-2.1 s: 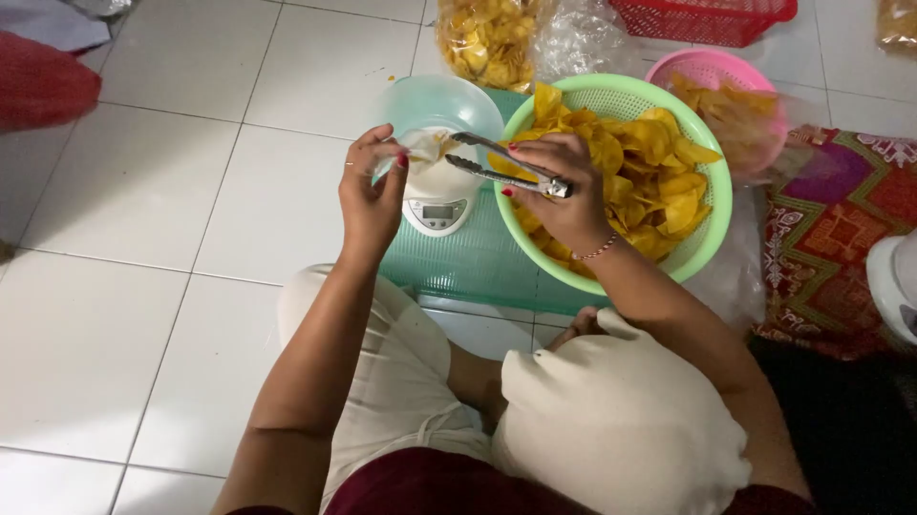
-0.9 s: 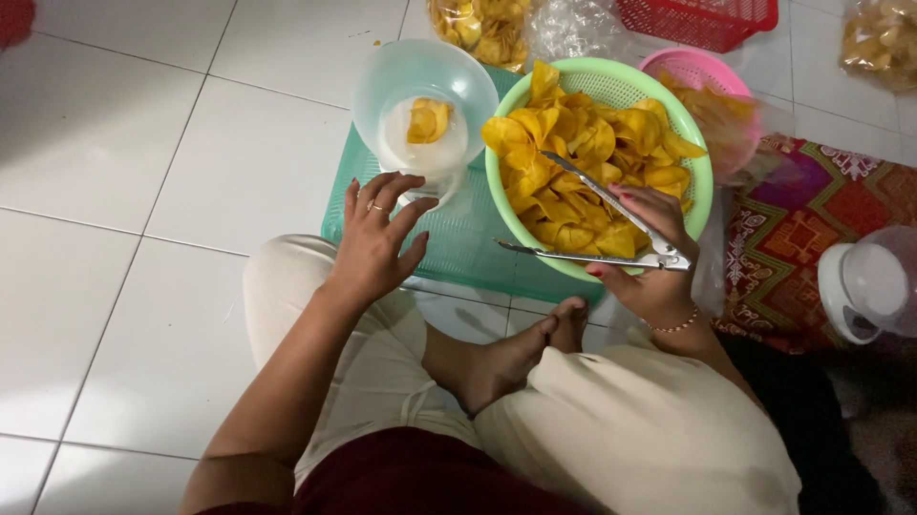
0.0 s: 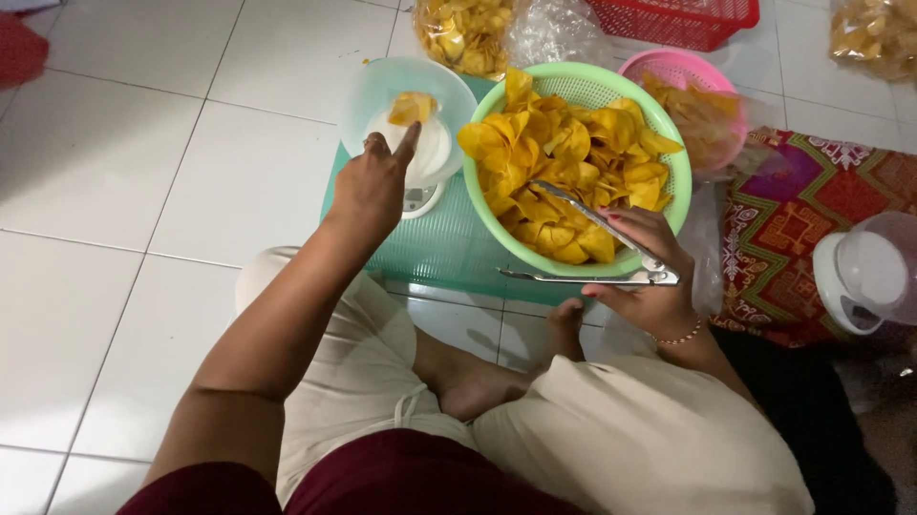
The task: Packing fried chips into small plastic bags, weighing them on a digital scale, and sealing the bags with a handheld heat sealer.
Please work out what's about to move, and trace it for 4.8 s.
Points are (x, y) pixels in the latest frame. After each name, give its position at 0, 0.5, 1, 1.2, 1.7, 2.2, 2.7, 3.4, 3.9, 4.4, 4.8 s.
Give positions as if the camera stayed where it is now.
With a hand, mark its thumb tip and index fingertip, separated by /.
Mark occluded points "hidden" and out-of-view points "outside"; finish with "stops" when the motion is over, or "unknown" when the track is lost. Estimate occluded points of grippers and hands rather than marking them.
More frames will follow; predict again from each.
metal tongs: (605, 249) (601, 282) (588, 279) (604, 244) (608, 219) (559, 221) (585, 210) (569, 265) (525, 273) (599, 224) (595, 202)
small clear plastic bag with chips: (411, 122) (411, 145) stops
small yellow chip piece: hidden hidden hidden hidden hidden hidden hidden (462, 212) (419, 163) stops
left hand: (380, 187)/(413, 127) (448, 218)/(460, 200) (506, 294)/(514, 279) (410, 251)/(415, 236) (401, 251)/(397, 234) (415, 261)/(417, 235) (412, 260)/(413, 236) (414, 258)/(415, 234) (430, 267)/(433, 238) (420, 263)/(421, 233) (421, 264)/(420, 233)
right hand: (573, 288)/(609, 219) (570, 323)/(589, 250) (563, 320)/(576, 248) (577, 264)/(608, 221) (588, 225)/(611, 205) (532, 238)/(564, 203) (562, 224)/(587, 201) (557, 287)/(575, 257) (511, 297)/(523, 266) (573, 244)/(609, 209) (572, 217)/(602, 182)

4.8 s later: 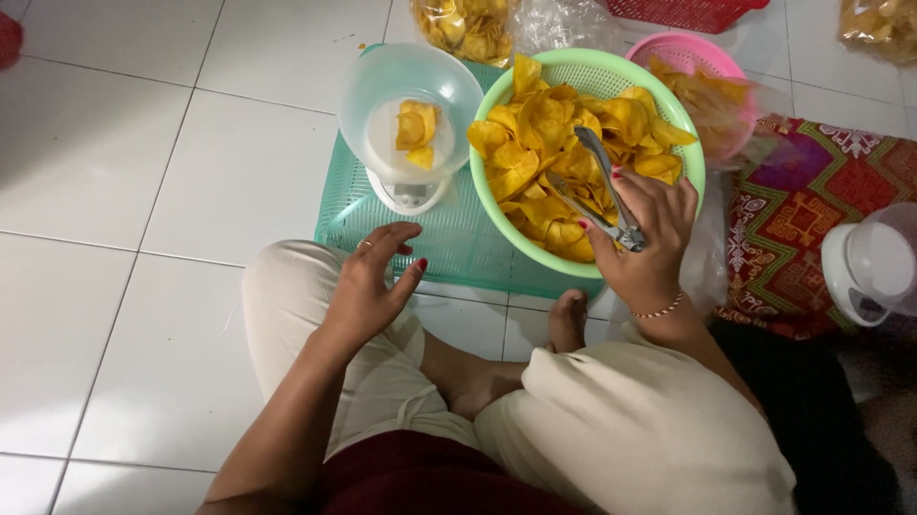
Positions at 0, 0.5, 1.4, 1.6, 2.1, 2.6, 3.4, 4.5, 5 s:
metal tongs: (602, 197) (626, 206) (641, 203) (654, 198) (654, 202) (651, 199) stops
right hand: (577, 213)/(609, 177) (601, 215)/(626, 190) (608, 209)/(653, 188) (626, 199)/(661, 190) (633, 210)/(666, 187) (622, 210)/(668, 178) (616, 214)/(677, 164) (607, 220)/(676, 161) (604, 220)/(673, 163)

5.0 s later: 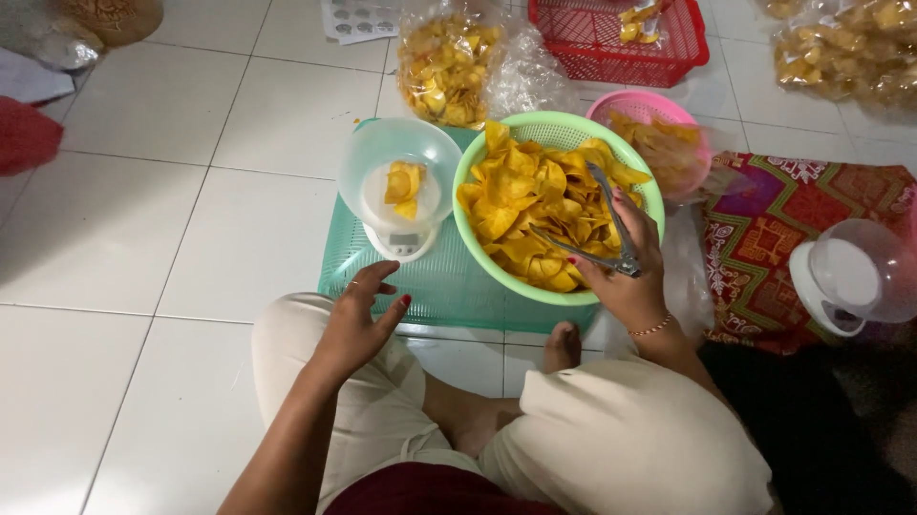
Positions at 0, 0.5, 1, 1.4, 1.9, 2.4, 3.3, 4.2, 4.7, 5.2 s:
metal tongs: (599, 232) (639, 240) (609, 235) (638, 213) (673, 211) (648, 213) (664, 222) (647, 238) (660, 264) (661, 265)
right hand: (568, 252)/(617, 200) (611, 238)/(632, 217) (581, 245)/(606, 212) (624, 217)/(639, 193) (653, 208)/(672, 190) (623, 217)/(650, 189) (650, 223)/(658, 205) (628, 239)/(644, 220) (641, 267)/(657, 249) (641, 267)/(656, 247)

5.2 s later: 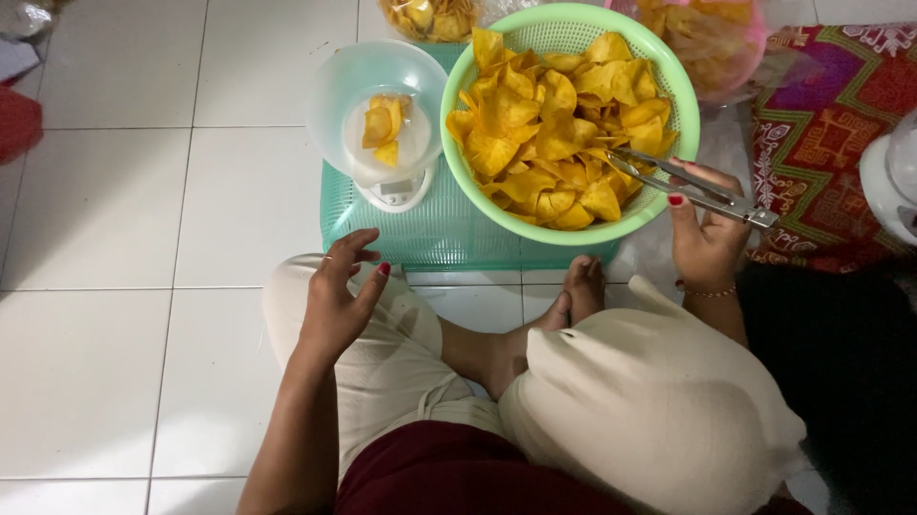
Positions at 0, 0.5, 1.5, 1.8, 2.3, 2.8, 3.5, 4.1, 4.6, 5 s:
metal tongs: (693, 187) (702, 190) (700, 193) (719, 194) (705, 191) (709, 189) (677, 166) (693, 167) (699, 182) (708, 184)
right hand: (668, 192)/(687, 165) (679, 195)/(702, 170) (678, 198)/(700, 170) (695, 196)/(721, 170) (682, 196)/(708, 169) (688, 199)/(727, 172) (666, 177)/(680, 150) (685, 179)/(696, 146) (687, 189)/(686, 164) (697, 194)/(692, 173)

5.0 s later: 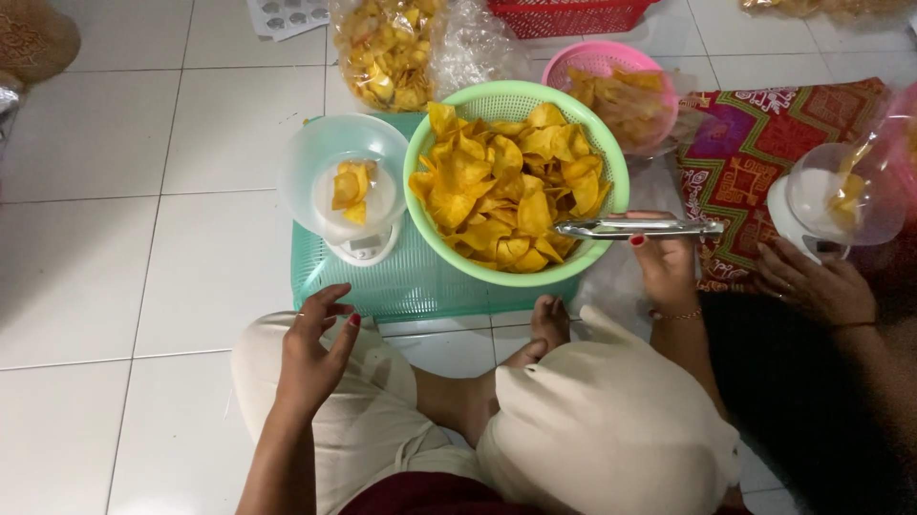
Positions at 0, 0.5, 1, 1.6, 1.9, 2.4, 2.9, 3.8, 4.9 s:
metal tongs: (639, 227) (642, 227) (638, 228) (652, 228) (635, 229) (629, 235) (623, 232) (419, 286) (408, 285)
long yellow chip: (534, 210) (541, 210) (538, 210) (555, 195) (561, 189) (563, 205) (546, 211) (353, 272) (357, 236)
left hand: (355, 320)/(348, 285) (356, 319)/(348, 289) (353, 319)/(348, 292) (354, 319)/(348, 296) (354, 319)/(348, 294) (355, 319)/(349, 293) (351, 316)/(347, 291) (365, 325)/(362, 293) (383, 326)/(376, 289)
right hand: (631, 236)/(625, 218) (641, 228)/(634, 214) (643, 231)/(634, 217) (658, 234)/(652, 220) (625, 235)/(633, 211) (619, 239)/(626, 218) (620, 242)/(615, 217) (408, 300)/(396, 279) (399, 290)/(383, 273)

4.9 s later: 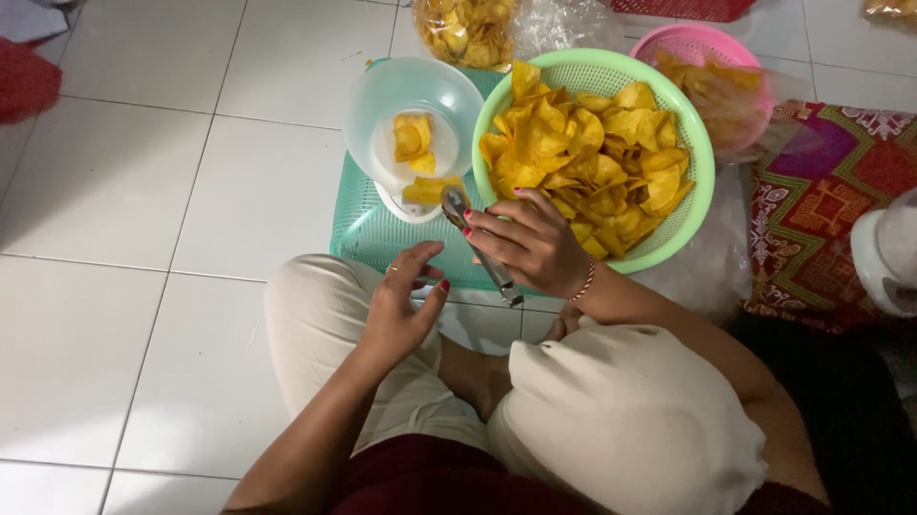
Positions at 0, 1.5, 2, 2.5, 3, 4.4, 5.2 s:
metal tongs: (483, 248) (533, 254) (669, 223) (668, 223) (731, 208) hidden (753, 138)
small clear plastic bag with chips: (415, 157) (415, 157) (426, 157) (434, 60) (559, 260) (789, 94) hidden
left hand: (444, 286)/(442, 247) (408, 265)/(384, 216) (435, 219)/(430, 178) (397, 23)/(392, 20) (558, 243)/(556, 247) (486, 237)/(490, 217) (481, 256)/(485, 238)
right hand: (472, 251)/(460, 231) (520, 266)/(521, 240) (639, 255)/(670, 184) (645, 253)/(672, 184) (680, 236)/(672, 196) (865, 116)/(902, 78) (729, 156)/(739, 135)

